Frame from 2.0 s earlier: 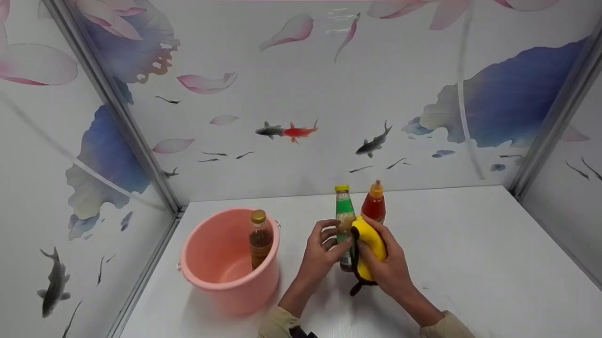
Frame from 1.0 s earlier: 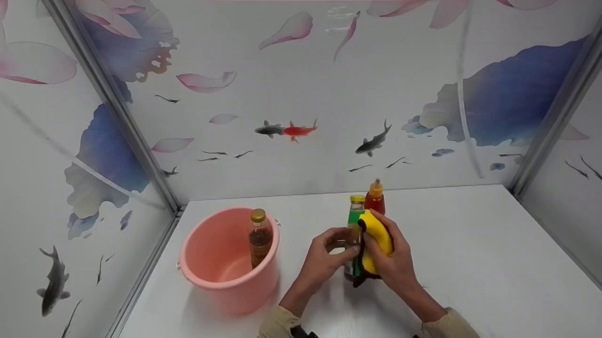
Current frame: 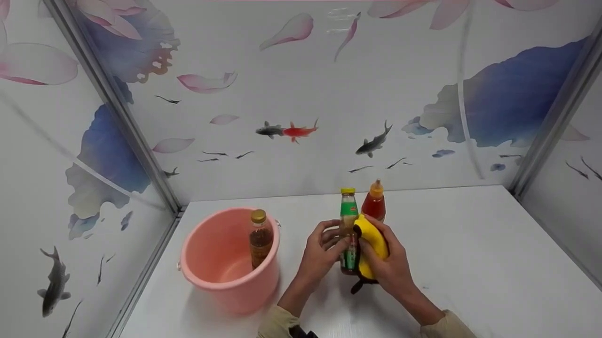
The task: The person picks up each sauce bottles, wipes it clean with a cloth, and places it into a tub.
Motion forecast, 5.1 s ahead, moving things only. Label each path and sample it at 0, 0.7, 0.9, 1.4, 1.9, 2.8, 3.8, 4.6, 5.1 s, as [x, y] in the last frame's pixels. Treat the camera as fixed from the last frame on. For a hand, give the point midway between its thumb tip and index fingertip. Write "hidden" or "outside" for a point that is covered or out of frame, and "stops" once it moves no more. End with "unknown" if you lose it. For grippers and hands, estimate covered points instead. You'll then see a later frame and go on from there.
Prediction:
green-labeled sauce bottle with yellow cap: [349, 232] [357, 241] [357, 242] [352, 232] [348, 228] [360, 245] [344, 227] [352, 238] [360, 246]
left hand: [350, 229] [362, 239] [363, 240] [355, 231] [351, 227] [364, 239] [345, 224] [358, 236] [364, 241]
right hand: [366, 230] [374, 226] [375, 225] [370, 229] [367, 230] [378, 224] [364, 233] [368, 229] [377, 224]

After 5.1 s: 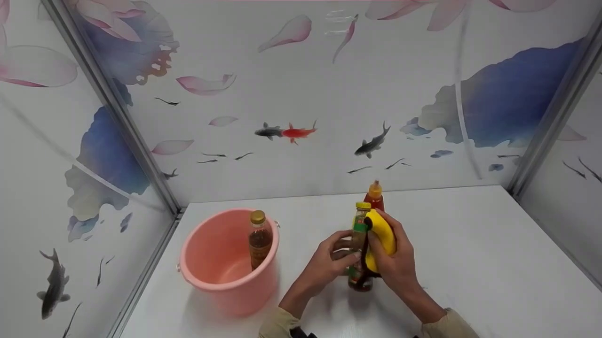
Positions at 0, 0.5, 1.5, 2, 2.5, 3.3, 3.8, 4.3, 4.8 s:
green-labeled sauce bottle with yellow cap: [359, 246] [358, 243] [350, 237] [351, 235] [310, 212] [238, 217] [241, 235] [246, 251] [241, 260]
yellow cloth with black trim: [379, 240] [378, 240] [371, 247] [375, 243] [375, 247] [384, 249] stops
left hand: [363, 241] [362, 241] [357, 236] [356, 235] [315, 214] [246, 219] [248, 229] [252, 233] [258, 222]
right hand: [376, 225] [375, 226] [367, 231] [371, 229] [382, 230] [391, 231] stops

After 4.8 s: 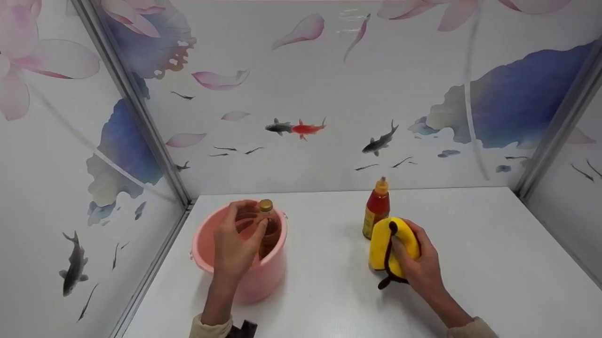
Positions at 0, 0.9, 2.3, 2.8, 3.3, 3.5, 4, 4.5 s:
green-labeled sauce bottle with yellow cap: [249, 249] [239, 265] stops
red sauce squeeze bottle with orange nozzle: [377, 210] [377, 210] [377, 208] [375, 208] [362, 214] [359, 218] [365, 227] [358, 221]
yellow cloth with black trim: [392, 246] [400, 245] [409, 243] [408, 244] [400, 238] [396, 234] [387, 225] [379, 228]
left hand: [267, 213] [343, 222] [380, 207] [379, 204] [366, 207] [362, 210] [368, 219] [362, 212]
right hand: [399, 230] [408, 227] [417, 226] [415, 226] [407, 222] [402, 219] [387, 210] [375, 214]

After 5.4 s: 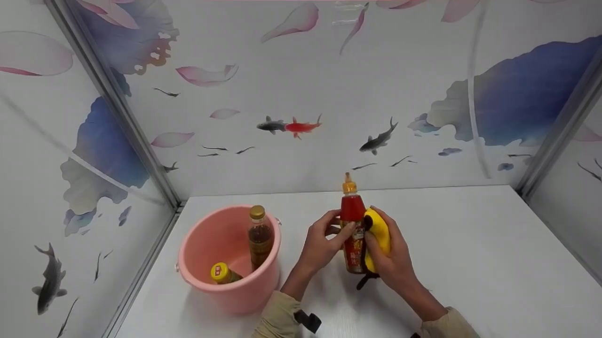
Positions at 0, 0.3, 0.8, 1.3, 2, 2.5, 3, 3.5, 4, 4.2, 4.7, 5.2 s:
left hand: [357, 218] [361, 228] [365, 229] [355, 218] [354, 217] [364, 228] [358, 220] [346, 211] [358, 223] [360, 227] [362, 229] [351, 215]

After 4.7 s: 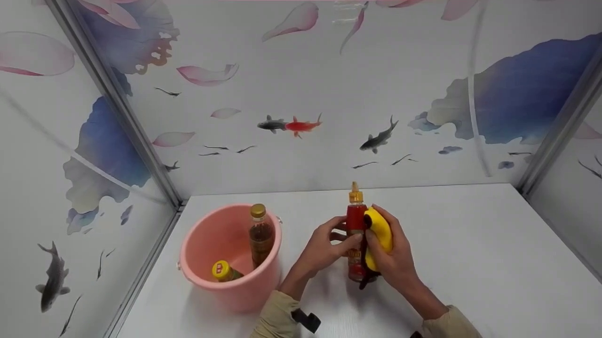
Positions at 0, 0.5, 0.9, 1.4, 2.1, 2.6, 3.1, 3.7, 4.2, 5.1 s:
red sauce squeeze bottle with orange nozzle: [357, 236] [350, 223] [349, 223] [353, 230] [354, 240] [348, 221] [351, 230] [355, 235] [348, 221] [356, 233]
left hand: [363, 227] [351, 213] [348, 212] [357, 223] [363, 231] [349, 212] [356, 219] [361, 224] [348, 210] [359, 226]

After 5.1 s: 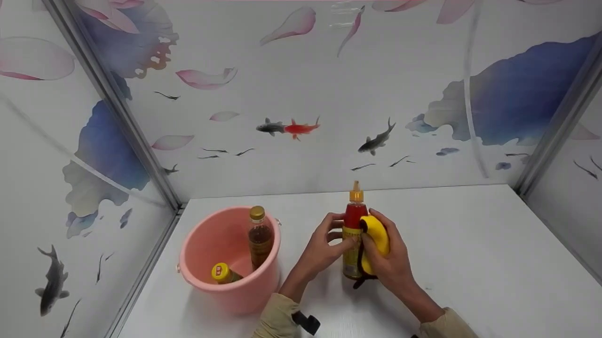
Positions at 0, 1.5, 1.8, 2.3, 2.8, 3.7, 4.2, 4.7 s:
red sauce squeeze bottle with orange nozzle: [355, 235] [349, 231] [351, 232] [355, 238] [347, 224] [351, 232] [354, 241] [353, 231]
left hand: [357, 227] [352, 222] [355, 224] [360, 230] [348, 215] [353, 226] [358, 234] [355, 223]

